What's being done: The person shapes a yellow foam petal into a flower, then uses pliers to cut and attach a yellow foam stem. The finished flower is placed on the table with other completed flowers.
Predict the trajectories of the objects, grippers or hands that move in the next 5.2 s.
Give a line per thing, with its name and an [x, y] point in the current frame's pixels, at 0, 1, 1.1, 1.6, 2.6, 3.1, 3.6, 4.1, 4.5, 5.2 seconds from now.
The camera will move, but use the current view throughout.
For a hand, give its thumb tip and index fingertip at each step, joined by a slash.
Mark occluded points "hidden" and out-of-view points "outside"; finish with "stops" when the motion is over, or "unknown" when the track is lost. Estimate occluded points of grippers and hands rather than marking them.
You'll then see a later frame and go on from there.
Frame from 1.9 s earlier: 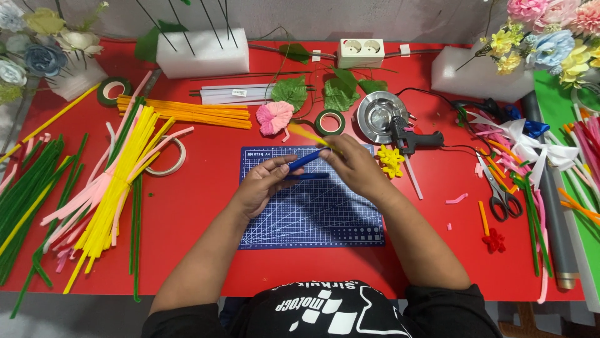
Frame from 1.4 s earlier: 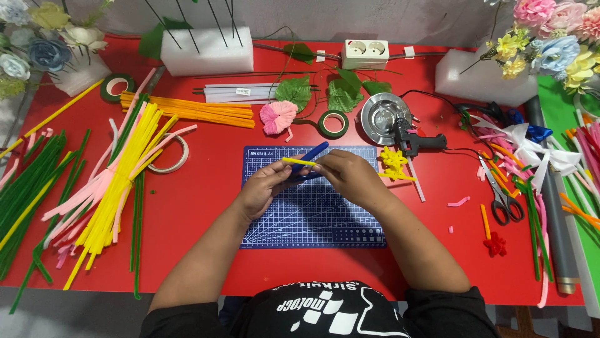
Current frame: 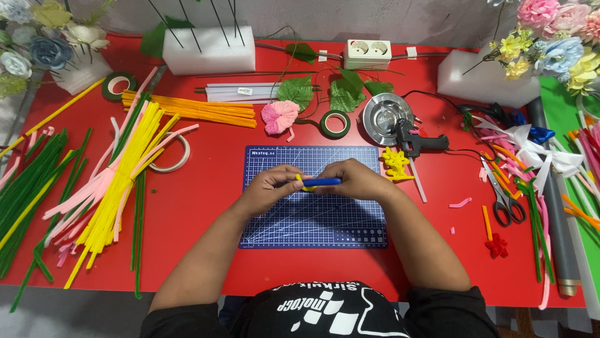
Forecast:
blue-handled cutting pliers: [306, 184] [306, 182] [306, 181] [300, 169] [314, 200] [303, 170] [309, 187] [308, 194] [301, 170] [310, 200]
yellow pipe cleaner: [304, 184] [375, 179] [376, 184] [298, 169] [316, 199] [305, 169] [308, 186] [311, 190] [301, 168] [310, 197]
left hand: [299, 183]/[307, 176] [309, 183]/[306, 182] [308, 180]/[304, 179] [299, 168]/[299, 163] [315, 204]/[315, 200] [300, 172]/[299, 165] [305, 189]/[306, 183] [307, 195]/[312, 173] [299, 172]/[302, 161] [306, 200]/[308, 195]
right hand: [314, 192]/[313, 190] [318, 179]/[315, 177] [317, 177]/[315, 174] [309, 179]/[308, 176] [320, 190]/[322, 187] [314, 183]/[313, 179] [317, 187]/[317, 181] [318, 182]/[320, 179] [314, 176]/[313, 174] [319, 183]/[318, 181]

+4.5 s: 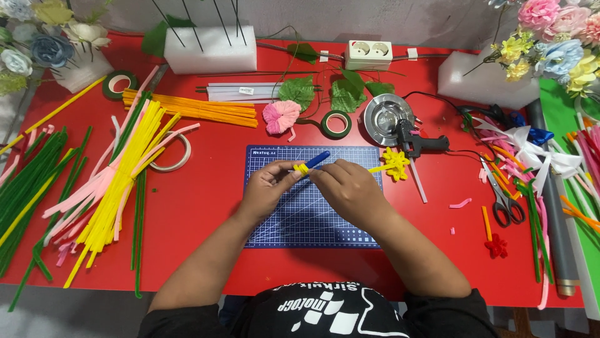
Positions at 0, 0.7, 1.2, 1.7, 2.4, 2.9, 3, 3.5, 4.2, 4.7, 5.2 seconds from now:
blue-handled cutting pliers: [302, 171] [311, 200] [304, 171] [305, 184] [292, 225] [300, 200] [291, 206] [288, 196] [296, 186] [292, 170] [293, 168]
yellow pipe cleaner: [302, 169] [311, 197] [304, 169] [304, 183] [296, 219] [296, 192] [289, 198] [291, 187] [297, 184] [299, 181] [300, 178]
left hand: [300, 173]/[303, 162] [306, 201]/[308, 196] [303, 175]/[307, 162] [299, 186]/[308, 178] [291, 216]/[294, 197] [294, 187]/[289, 156] [299, 186]/[301, 168] [297, 172]/[294, 171] [295, 177]/[296, 178] [297, 177]/[288, 164] [306, 182]/[296, 175]
right hand: [315, 176]/[314, 174] [320, 183]/[319, 182] [316, 172]/[316, 172] [311, 188]/[313, 183] [295, 210]/[297, 208] [306, 184]/[300, 183] [299, 189]/[292, 191] [298, 185]/[296, 183] [305, 185]/[307, 188] [310, 176]/[306, 176] [305, 184]/[300, 183]

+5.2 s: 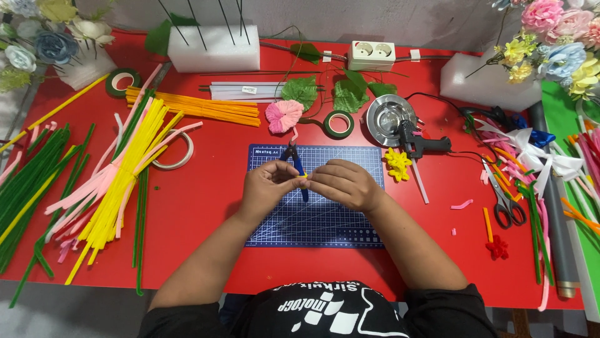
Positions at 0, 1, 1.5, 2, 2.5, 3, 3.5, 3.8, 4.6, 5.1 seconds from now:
blue-handled cutting pliers: [295, 167] [295, 160] [296, 167] [292, 154] [299, 161] [296, 152] [292, 163] [288, 164] [212, 166] [208, 164]
yellow pipe cleaner: [303, 177] [309, 170] [315, 172] [298, 168] [313, 173] [301, 164] [315, 168] [314, 168] [326, 142] [315, 145]
left hand: [308, 182]/[298, 174] [307, 176]/[290, 179] [304, 176]/[291, 188] [301, 167]/[287, 164] [303, 174]/[301, 173] [293, 164]/[294, 146] [288, 152]/[295, 143] [280, 149]/[290, 150] [221, 155]/[210, 152] [311, 185]/[293, 131]
right hand: [308, 183]/[303, 182] [314, 166]/[319, 154] [316, 172]/[314, 156] [304, 163]/[304, 159] [309, 164]/[307, 171] [306, 158]/[305, 155] [303, 171]/[304, 160] [300, 171]/[305, 164] [330, 141]/[328, 130] [321, 144]/[326, 140]

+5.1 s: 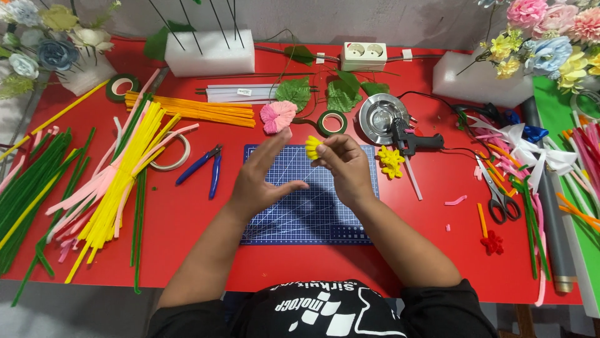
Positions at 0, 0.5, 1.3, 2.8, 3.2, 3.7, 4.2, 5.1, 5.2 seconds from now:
yellow pipe cleaner: [314, 147] [295, 167] [296, 175] [296, 173] [299, 163] [301, 162] [301, 162] [300, 170] [303, 175]
left hand: [310, 187]/[291, 135] [293, 172]/[293, 155] [290, 176]/[297, 165] [287, 170]/[281, 167] [291, 165]/[289, 162] [290, 163]/[293, 159] [289, 164]/[296, 161] [297, 174]/[295, 170] [298, 176]/[295, 173]
right hand: [320, 146]/[325, 143] [304, 186]/[299, 167] [304, 175]/[298, 177] [312, 172]/[302, 168] [312, 163]/[304, 161] [308, 161]/[304, 158] [310, 161]/[307, 159] [306, 173]/[296, 157] [306, 179]/[296, 162]

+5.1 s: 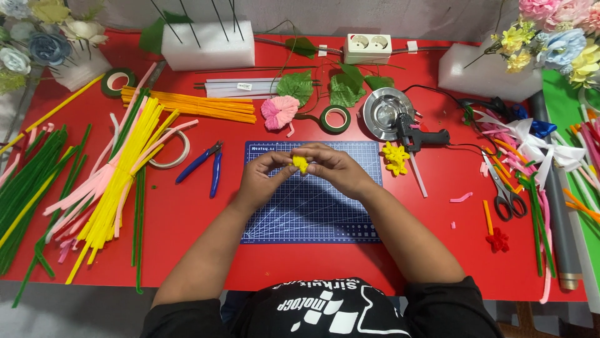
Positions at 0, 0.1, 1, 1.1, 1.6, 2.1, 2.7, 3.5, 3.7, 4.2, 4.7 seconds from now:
yellow pipe cleaner: [300, 163] [303, 169] [299, 162] [301, 165] [305, 190] [300, 169] [301, 177] [296, 179] [298, 180] [296, 179] [291, 171]
left hand: [297, 168]/[295, 164] [298, 170]/[295, 167] [294, 164]/[292, 166] [298, 168]/[297, 168] [307, 183]/[314, 162] [299, 174]/[299, 162] [301, 175]/[301, 175] [299, 181]/[296, 174] [300, 185]/[295, 176] [288, 179]/[292, 186] [287, 174]/[283, 164]
right hand: [307, 167]/[296, 150] [306, 173]/[296, 155] [302, 162]/[303, 155] [302, 163]/[302, 159] [304, 189]/[301, 185] [306, 171]/[304, 174] [304, 174]/[305, 179] [302, 173]/[302, 175] [301, 174]/[304, 171] [302, 173]/[297, 180] [300, 172]/[297, 164]

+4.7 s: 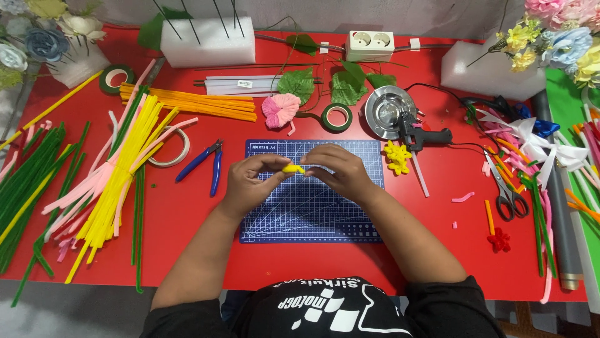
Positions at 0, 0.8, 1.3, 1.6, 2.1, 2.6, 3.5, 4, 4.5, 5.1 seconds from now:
yellow pipe cleaner: [293, 169] [297, 171] [293, 159] [291, 157] [292, 164] [296, 173] [297, 172] [301, 168] [301, 162] [306, 162]
left hand: [289, 172]/[286, 162] [291, 172]/[300, 173] [290, 161]/[285, 151] [288, 160]/[285, 148] [295, 173]/[291, 161] [295, 178]/[290, 168] [298, 178]/[291, 166] [299, 175]/[288, 169] [299, 170]/[290, 158] [303, 171]/[297, 171]
right hand: [303, 170]/[300, 162] [300, 169]/[296, 172] [296, 167]/[292, 167] [296, 167]/[298, 163] [297, 166]/[293, 169] [298, 176]/[293, 181] [299, 178]/[304, 170] [302, 178]/[314, 182] [305, 169]/[316, 169] [307, 170]/[325, 181]

